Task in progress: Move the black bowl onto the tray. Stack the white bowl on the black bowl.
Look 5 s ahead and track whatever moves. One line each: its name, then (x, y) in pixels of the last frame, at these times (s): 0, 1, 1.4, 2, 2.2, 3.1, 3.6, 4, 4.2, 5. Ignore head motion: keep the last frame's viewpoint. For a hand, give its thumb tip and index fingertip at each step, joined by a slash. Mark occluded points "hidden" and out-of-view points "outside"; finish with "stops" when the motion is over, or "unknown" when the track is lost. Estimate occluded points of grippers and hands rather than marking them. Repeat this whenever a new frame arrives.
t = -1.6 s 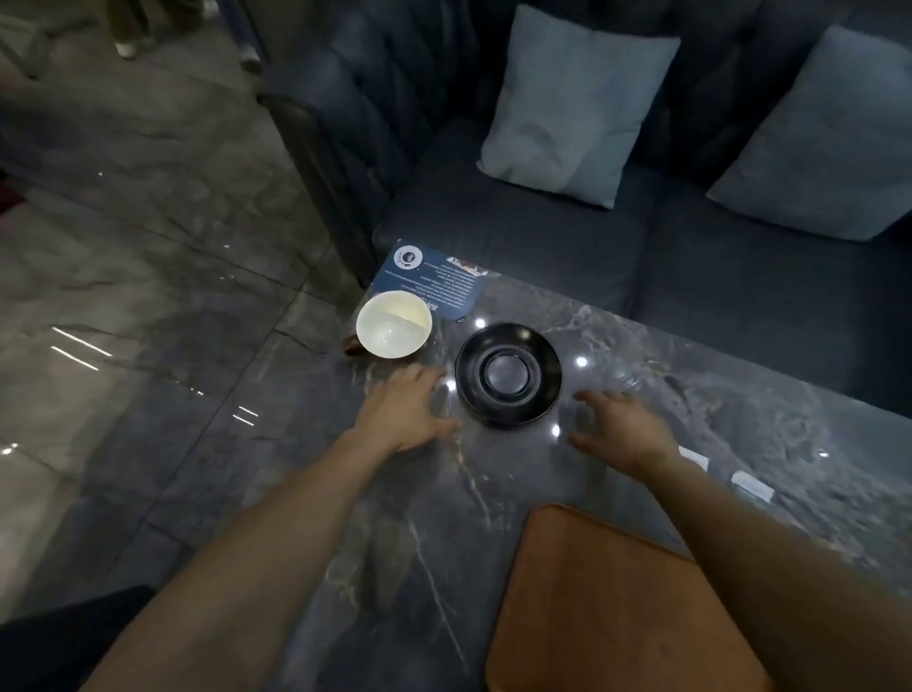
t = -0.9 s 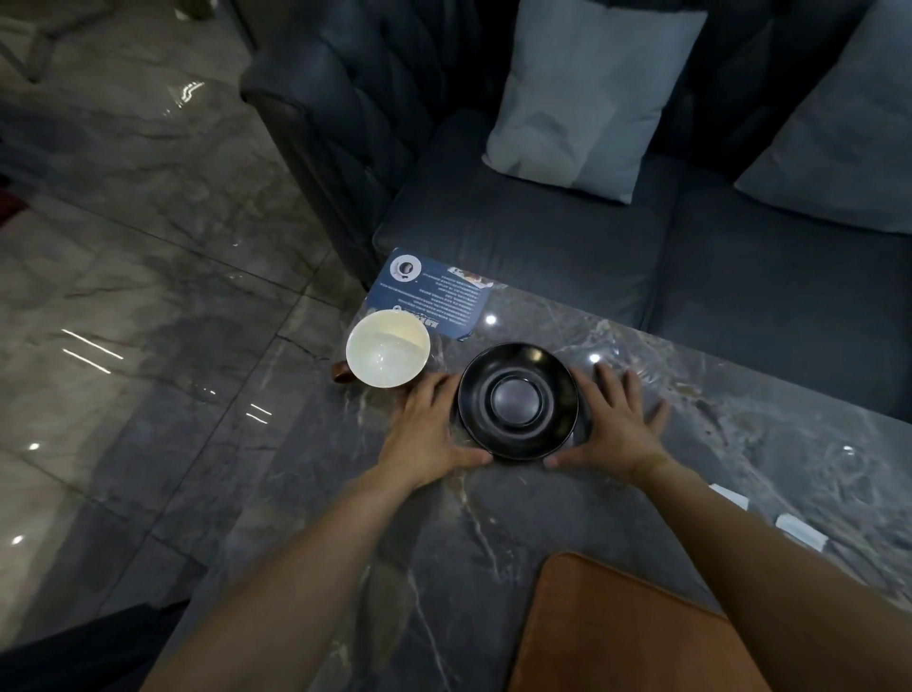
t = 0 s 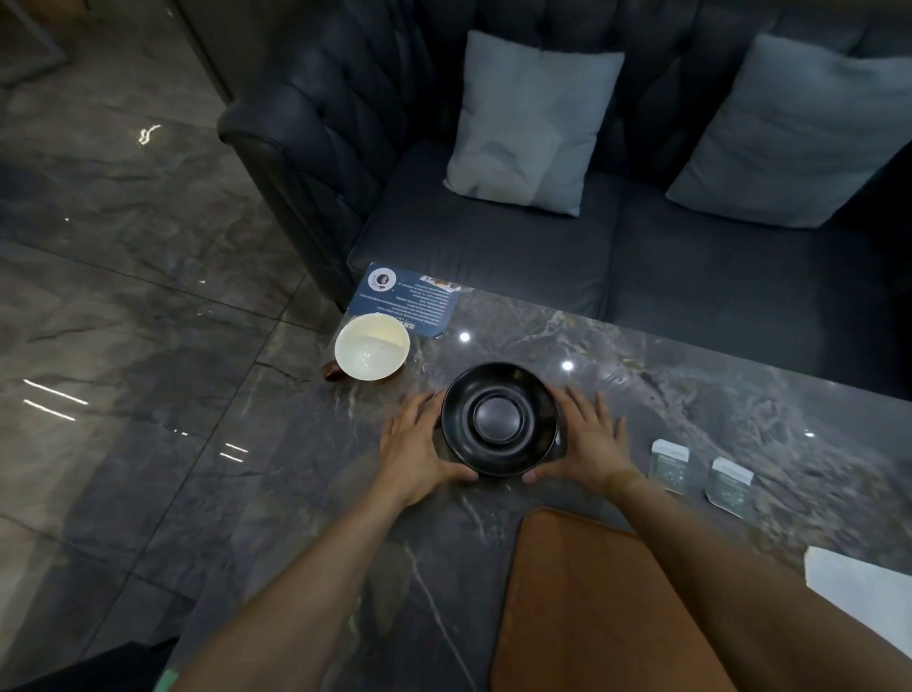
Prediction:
black shallow bowl (saucer): (499, 418) (568, 611) (571, 624) (571, 623) (572, 625) (570, 624) (563, 617) stops
left hand: (478, 475)/(446, 387) (536, 691)/(509, 548) (534, 690)/(512, 556) (535, 691)/(515, 558) (534, 688)/(516, 560) (532, 689)/(515, 561) (486, 677)/(466, 628) (396, 654)/(384, 637) (342, 611)/(335, 594) (290, 398)/(288, 380)
right hand: (523, 478)/(552, 384) outside/(644, 583) outside/(644, 603) outside/(646, 603) outside/(647, 606) outside/(643, 606) outside/(666, 681) (606, 668)/(609, 643) (549, 610)/(552, 594) (410, 390)/(420, 361)

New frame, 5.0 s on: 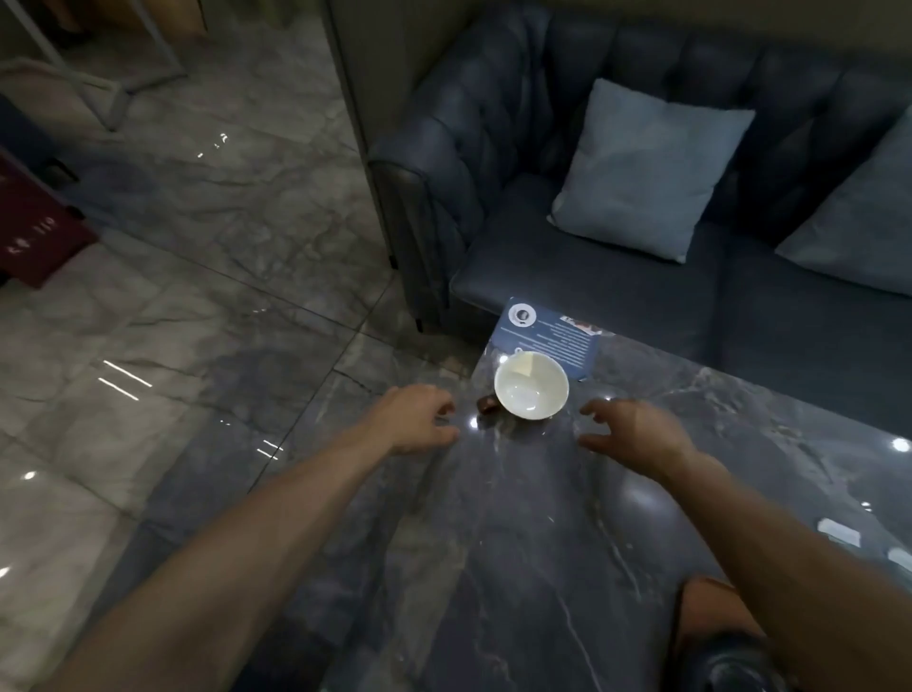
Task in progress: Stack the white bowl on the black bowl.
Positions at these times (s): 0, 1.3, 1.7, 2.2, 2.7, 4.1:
white bowl-like cup with brown handle: (532, 387) (533, 393) (559, 436) (632, 547) (750, 691) outside
left hand: (460, 428)/(450, 408) (494, 407)/(493, 393) (508, 442)/(517, 429) (558, 533)/(573, 524) (671, 668)/(672, 643) outside
right hand: (577, 435)/(580, 406) (538, 442)/(559, 376) (553, 498)/(595, 421) (617, 617)/(675, 528) outside/(808, 680) outside

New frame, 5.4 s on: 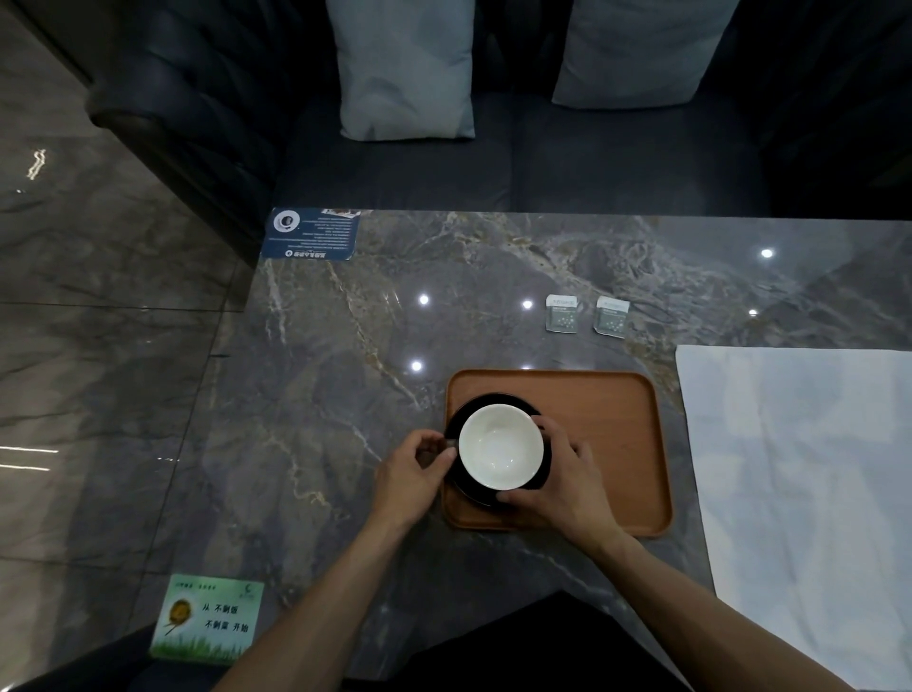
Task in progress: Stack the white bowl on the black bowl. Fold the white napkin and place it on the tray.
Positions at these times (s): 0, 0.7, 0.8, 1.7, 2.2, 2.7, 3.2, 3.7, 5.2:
white cloth napkin: (809, 507) (809, 507) (809, 507) (809, 507) (809, 507) (809, 507) (809, 507) (809, 507) (850, 499)
left hand: (453, 450)/(443, 441) (445, 465)/(435, 464) (447, 482)/(433, 491) (681, 557)/(650, 532) (762, 596)/(727, 566) (788, 621)/(759, 579) (812, 685)/(780, 603) outside/(784, 657) (772, 510)/(781, 510)
right hand: (496, 498)/(529, 418) (521, 498)/(550, 434) (545, 495)/(566, 454) (795, 580)/(789, 558) (898, 601)/(877, 575) outside outside outside outside

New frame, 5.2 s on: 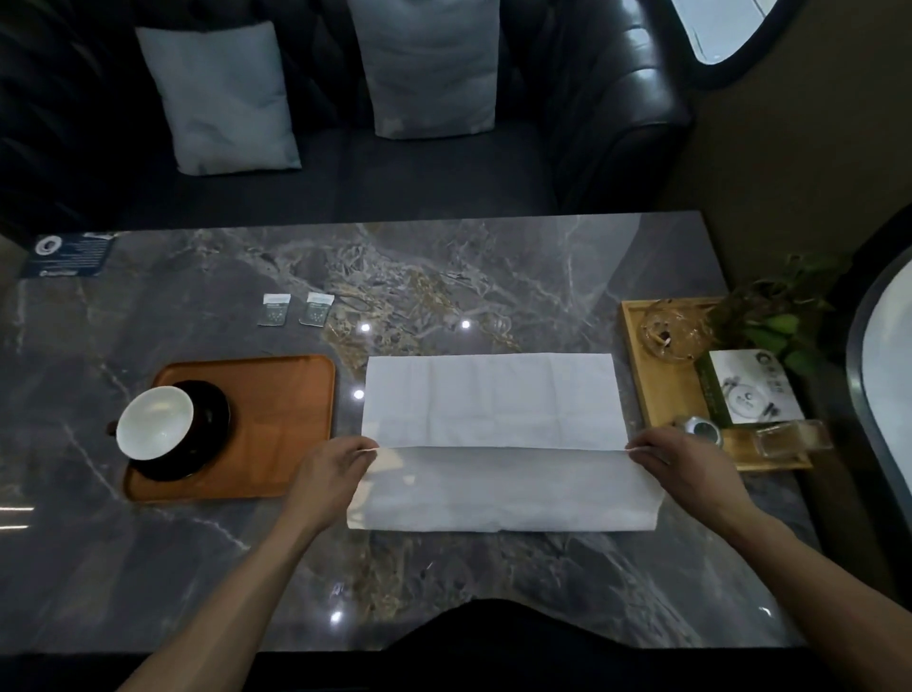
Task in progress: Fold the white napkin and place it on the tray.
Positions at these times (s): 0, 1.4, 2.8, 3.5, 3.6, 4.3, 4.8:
white cloth napkin: (499, 449) (495, 424) stops
left hand: (370, 455)/(377, 455) (377, 362)/(379, 361) (490, 433)/(479, 400) (422, 437)/(406, 398) (445, 424)/(429, 385) (421, 388)/(413, 356) (405, 392)/(377, 364)
right hand: (635, 454)/(632, 453) (593, 356)/(593, 354) (507, 431)/(508, 407) (551, 430)/(562, 395) (529, 417)/(539, 382) (559, 387)/(574, 357) (565, 399)/(584, 363)

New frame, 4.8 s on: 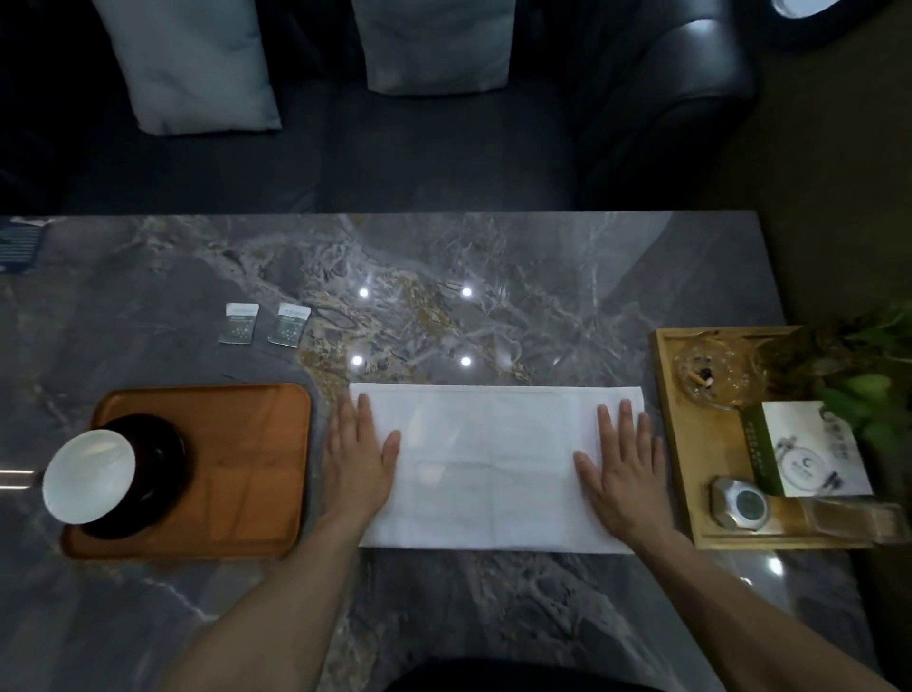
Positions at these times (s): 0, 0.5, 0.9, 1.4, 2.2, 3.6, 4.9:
white cloth napkin: (494, 465) (494, 465) (496, 467) (495, 469) (467, 467) (503, 457) (508, 458)
left hand: (393, 433)/(360, 396) (384, 461)/(340, 443) (380, 461)/(365, 459) (367, 443)/(361, 447) (349, 417)/(343, 422) (585, 450)/(568, 434) (533, 503)/(532, 477)
right hand: (583, 453)/(607, 406) (598, 533)/(630, 484) (595, 534)/(629, 482) (594, 533)/(627, 482) (562, 531)/(595, 480) (578, 546)/(598, 489) (597, 523)/(610, 476)

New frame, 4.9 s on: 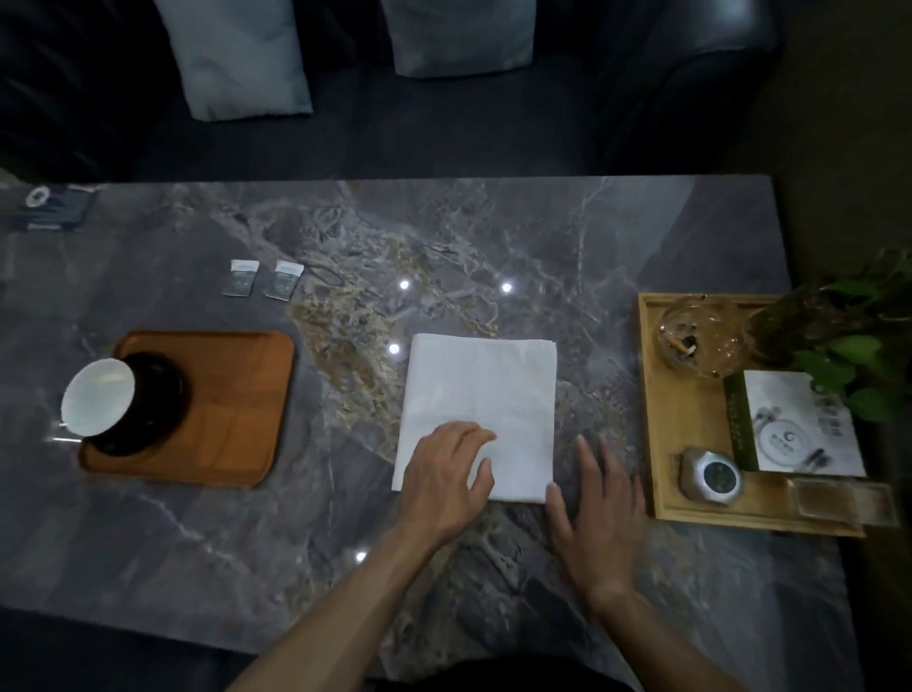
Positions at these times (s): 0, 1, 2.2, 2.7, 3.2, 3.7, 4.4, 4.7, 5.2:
white cloth napkin: (477, 414) (477, 414) (477, 414) (477, 414) (477, 414) (480, 419) (478, 420) (472, 422) (463, 445)
left hand: (485, 454)/(488, 429) (444, 420)/(422, 374) (452, 416)/(443, 371) (423, 456)/(409, 405) (419, 373)/(416, 351) (425, 357)/(421, 325) (422, 354)/(423, 340) (417, 353)/(417, 343) (394, 403)/(391, 395)
right hand: (550, 480)/(571, 438) (479, 441)/(503, 392) (472, 418)/(494, 373) (472, 452)/(496, 404) (502, 389)/(515, 345) (522, 368)/(517, 327) (523, 365)/(516, 340) (527, 358)/(521, 351) (520, 411)/(520, 404)

